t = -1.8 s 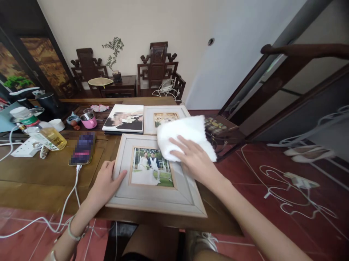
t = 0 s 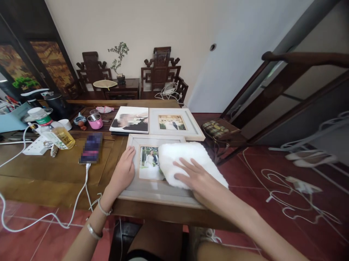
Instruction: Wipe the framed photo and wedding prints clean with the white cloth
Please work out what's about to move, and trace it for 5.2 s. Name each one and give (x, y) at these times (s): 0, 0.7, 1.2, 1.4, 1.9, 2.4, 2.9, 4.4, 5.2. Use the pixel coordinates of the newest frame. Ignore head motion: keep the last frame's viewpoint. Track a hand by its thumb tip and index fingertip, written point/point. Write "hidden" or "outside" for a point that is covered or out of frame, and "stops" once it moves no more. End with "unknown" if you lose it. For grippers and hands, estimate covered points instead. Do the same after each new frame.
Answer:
framed garden wedding photo: (158, 165) (159, 166) (158, 166) (159, 165) (159, 166) (159, 166) (159, 163) (157, 156) (156, 156)
fluffy white cloth: (189, 165) (184, 147) (188, 158) (188, 144) (188, 164) (185, 151) (183, 157) (179, 142) (180, 135)
left hand: (132, 161)/(138, 150) (130, 162)/(138, 150) (129, 162)/(138, 151) (129, 162)/(138, 151) (130, 156)/(137, 154) (129, 157)/(138, 148) (130, 155)/(137, 147) (130, 149)/(137, 141) (130, 151)/(138, 142)
right hand: (200, 185)/(174, 178) (190, 164)/(171, 156) (211, 179)/(187, 167) (200, 162)/(181, 155) (206, 188)/(179, 177) (198, 167)/(172, 160) (197, 177)/(171, 172) (185, 156)/(167, 150) (181, 150)/(166, 143)

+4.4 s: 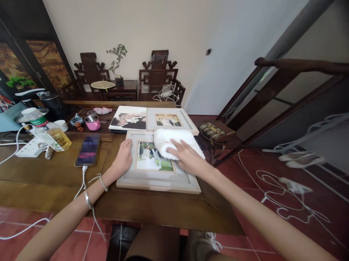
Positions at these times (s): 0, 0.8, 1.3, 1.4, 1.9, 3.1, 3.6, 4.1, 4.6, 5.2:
fluffy white cloth: (177, 144) (178, 137) (182, 171) (181, 162) (179, 154) (175, 149) (181, 137) (177, 162) (178, 142) (179, 129)
right hand: (183, 159)/(166, 152) (179, 152)/(164, 145) (199, 193)/(169, 186) (192, 180)/(168, 173) (186, 172)/(165, 166) (182, 165)/(162, 160) (186, 151)/(165, 146) (191, 180)/(162, 174) (182, 156)/(162, 150) (186, 147)/(164, 143)

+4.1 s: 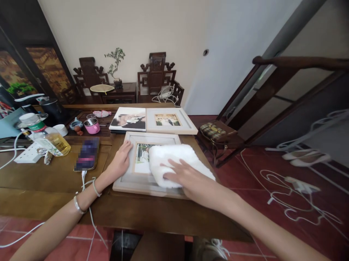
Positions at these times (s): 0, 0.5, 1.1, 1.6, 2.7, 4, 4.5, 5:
fluffy white cloth: (178, 165) (178, 144) (179, 131) (179, 176) (178, 177) (166, 140) (169, 182) (167, 140)
right hand: (193, 183)/(163, 177) (183, 158)/(162, 153) (187, 149)/(164, 145) (203, 196)/(165, 188) (199, 200)/(162, 192) (169, 155)/(152, 148) (186, 201)/(153, 197) (170, 156)/(152, 150)

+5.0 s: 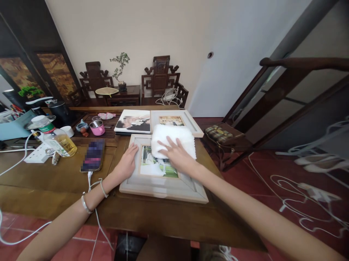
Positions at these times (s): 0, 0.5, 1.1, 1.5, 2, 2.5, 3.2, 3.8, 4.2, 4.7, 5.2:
fluffy white cloth: (173, 142) (169, 176) (163, 161) (163, 165) (155, 156) (204, 160) (167, 138) (202, 181) (184, 140) (193, 181) (181, 139)
left hand: (132, 158)/(141, 147) (133, 157)/(140, 148) (133, 158)/(141, 148) (135, 157)/(141, 150) (135, 151)/(138, 143) (141, 159)/(144, 151) (137, 157)/(143, 151) (132, 159)/(142, 150) stops
right hand: (177, 158)/(158, 152) (180, 195)/(152, 189) (171, 180)/(148, 174) (171, 181)/(147, 175) (150, 174)/(138, 169) (206, 169)/(180, 166) (172, 148)/(156, 148) (218, 202)/(183, 193) (190, 156)/(172, 146) (209, 199)/(177, 192) (184, 156)/(167, 147)

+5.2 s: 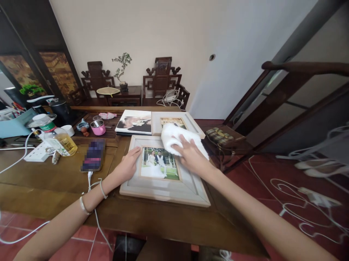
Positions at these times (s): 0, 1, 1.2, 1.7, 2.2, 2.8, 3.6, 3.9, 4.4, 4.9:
fluffy white cloth: (183, 141) (185, 143) (188, 164) (187, 155) (190, 181) (180, 142) (181, 158) (178, 149) (176, 185) (179, 150)
right hand: (186, 158)/(168, 148) (186, 159)/(169, 150) (196, 183)/(168, 176) (190, 173)/(169, 160) (204, 204)/(169, 196) (183, 160)/(164, 150) (187, 177)/(163, 169) (182, 165)/(162, 158) (195, 208)/(159, 201) (184, 169)/(162, 162)

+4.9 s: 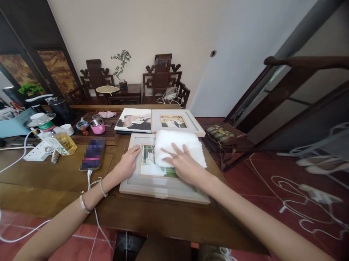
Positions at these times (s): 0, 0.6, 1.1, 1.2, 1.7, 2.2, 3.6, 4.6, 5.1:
fluffy white cloth: (179, 149) (179, 161) (179, 169) (180, 180) (176, 138) (179, 187) (163, 142) (156, 148) (165, 173)
left hand: (133, 158)/(143, 149) (133, 159)/(143, 149) (133, 159)/(142, 149) (133, 159)/(142, 149) (137, 157)/(143, 149) (137, 157)/(143, 149) (138, 157)/(143, 149) (138, 151)/(141, 144) (140, 155)/(142, 147)
right hand: (184, 167)/(162, 161) (189, 181)/(162, 173) (187, 189)/(159, 182) (195, 204)/(159, 198) (180, 153)/(160, 147) (194, 210)/(158, 203) (165, 157)/(148, 152) (151, 164)/(139, 159) (170, 198)/(148, 190)

